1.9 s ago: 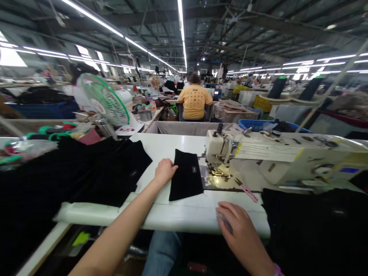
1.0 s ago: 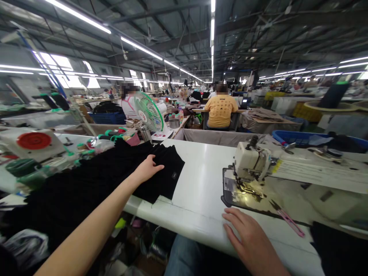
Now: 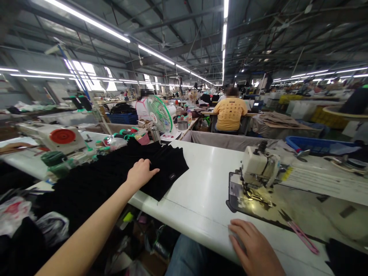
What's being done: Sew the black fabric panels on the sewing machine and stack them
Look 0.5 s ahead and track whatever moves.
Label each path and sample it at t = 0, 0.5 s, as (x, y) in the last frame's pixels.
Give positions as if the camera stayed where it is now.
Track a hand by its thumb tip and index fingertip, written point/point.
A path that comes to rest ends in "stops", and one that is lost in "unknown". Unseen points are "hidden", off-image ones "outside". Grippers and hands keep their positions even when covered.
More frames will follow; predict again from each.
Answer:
left hand: (158, 170)/(151, 167) (164, 162)/(160, 160)

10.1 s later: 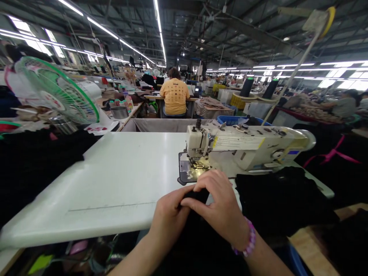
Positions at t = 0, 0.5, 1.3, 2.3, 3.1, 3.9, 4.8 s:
black fabric panel with small label: (195, 219) (199, 223) (201, 217) (200, 206) (205, 214) (183, 200) (182, 193)
left hand: (188, 199)/(197, 188) (202, 205)/(202, 214) (193, 192)/(198, 187) (173, 182)/(169, 182) (202, 187)/(205, 193) (188, 166)/(187, 169) (188, 162)/(188, 165)
right hand: (183, 197)/(197, 194) (198, 200)/(203, 201) (201, 190)/(205, 194) (216, 194)/(215, 193) (205, 192)/(202, 181) (199, 192)/(193, 188) (197, 188)/(191, 183)

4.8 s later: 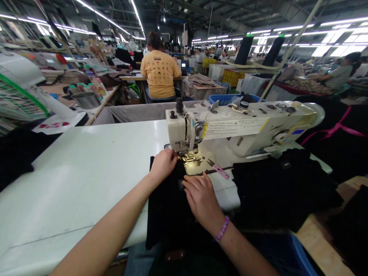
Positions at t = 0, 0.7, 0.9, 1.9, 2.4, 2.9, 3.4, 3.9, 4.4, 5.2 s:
black fabric panel with small label: (168, 199) (165, 202) (165, 199) (145, 213) (143, 218) (143, 221) (163, 208) (170, 207) (170, 207) (169, 199)
left hand: (176, 157)/(176, 160) (147, 258)/(143, 255) (148, 256)/(150, 250) (129, 261)/(137, 244) (131, 267)/(140, 271) (133, 270)/(144, 271) (134, 253)/outside (146, 252)/(151, 275) (144, 255)/(141, 268) (186, 224)/(193, 220)
right hand: (187, 189)/(180, 185) (178, 237)/(162, 228) (160, 246)/(154, 247) (148, 256)/(139, 257) (147, 260)/(136, 261) (148, 264)/(135, 262) (195, 221)/(189, 206) (195, 220)/(195, 230) (194, 223)/(196, 231) (198, 229)/(193, 232)

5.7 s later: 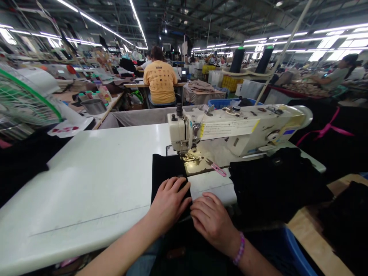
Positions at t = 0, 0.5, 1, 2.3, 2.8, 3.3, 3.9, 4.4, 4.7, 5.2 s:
black fabric panel with small label: (168, 179) (166, 168) (165, 161) (159, 145) (139, 154) (103, 172) stops
black fabric panel with small label: (277, 184) (277, 184) (277, 184) (277, 184) (269, 179) (272, 180) (198, 206) (194, 215) (198, 228) (197, 233)
left hand: (187, 197)/(191, 185) (182, 182)/(187, 170) (181, 179)/(185, 177) (171, 153)/(173, 149) unknown
right hand: (195, 214)/(190, 219) (190, 192)/(185, 194) (187, 177)/(182, 177) (242, 193)/(234, 185) (261, 171)/(249, 166) (320, 158)/(313, 155) (225, 194)/(230, 174) (201, 190)/(204, 192) (197, 195)/(196, 198) (190, 198)/(193, 199)

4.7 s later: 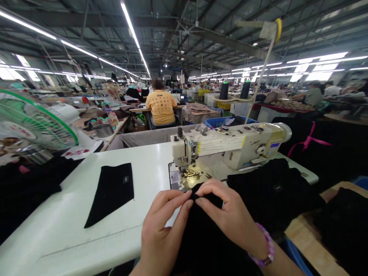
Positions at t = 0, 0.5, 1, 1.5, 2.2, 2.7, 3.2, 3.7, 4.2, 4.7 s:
black fabric panel with small label: (201, 234) (202, 238) (188, 223) (202, 230) (177, 224) (176, 226) (177, 217) (176, 215) (175, 211) (175, 209)
left hand: (189, 202)/(193, 193) (186, 200)/(187, 204) (155, 190)/(150, 189) (187, 198)/(196, 193) (178, 171)/(177, 175) (180, 179)/(180, 182) (179, 175)/(179, 175) (180, 174)/(179, 174) (179, 173)/(178, 173) (178, 176)/(178, 172)
right hand: (198, 198)/(197, 201) (192, 201)/(195, 202) (209, 187)/(206, 187) (201, 194)/(199, 192) (192, 219)/(198, 229) (194, 226)/(200, 238) (185, 196)/(183, 190) (184, 193)/(182, 187) (184, 192)/(182, 186) (187, 191)/(184, 187)

